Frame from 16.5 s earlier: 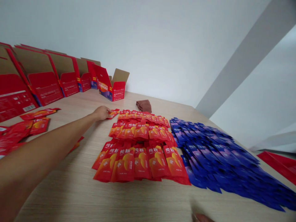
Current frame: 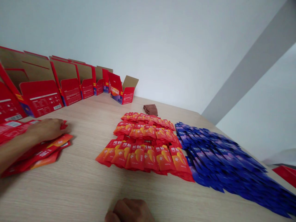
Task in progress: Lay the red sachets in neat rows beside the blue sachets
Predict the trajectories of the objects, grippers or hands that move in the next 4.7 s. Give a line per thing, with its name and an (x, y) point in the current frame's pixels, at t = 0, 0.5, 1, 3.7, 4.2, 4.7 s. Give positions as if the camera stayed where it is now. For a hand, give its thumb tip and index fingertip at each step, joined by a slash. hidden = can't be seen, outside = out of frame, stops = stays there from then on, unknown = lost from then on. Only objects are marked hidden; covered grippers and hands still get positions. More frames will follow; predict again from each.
red sachet: (59, 126) (76, 125) (150, 151) hidden hidden hidden
red sachet: hidden hidden hidden (24, 140) (58, 131) (79, 126)
left hand: (70, 126)/(60, 128) (81, 119)/(78, 118) (150, 147)/(141, 146) (109, 148)/(125, 137) unknown

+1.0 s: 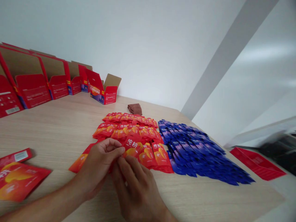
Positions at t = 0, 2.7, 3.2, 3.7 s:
red sachet: hidden outside (7, 143) (43, 133)
left hand: (129, 148)/(121, 148) (85, 154)/(105, 140) unknown
right hand: (118, 179)/(112, 168) (115, 194)/(106, 188) (104, 198)/(99, 196) (110, 196)/(102, 195)

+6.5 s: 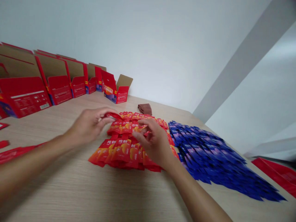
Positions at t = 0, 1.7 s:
left hand: (114, 117)/(116, 117) (79, 122)/(66, 124)
right hand: (136, 130)/(137, 124) (152, 163)/(145, 160)

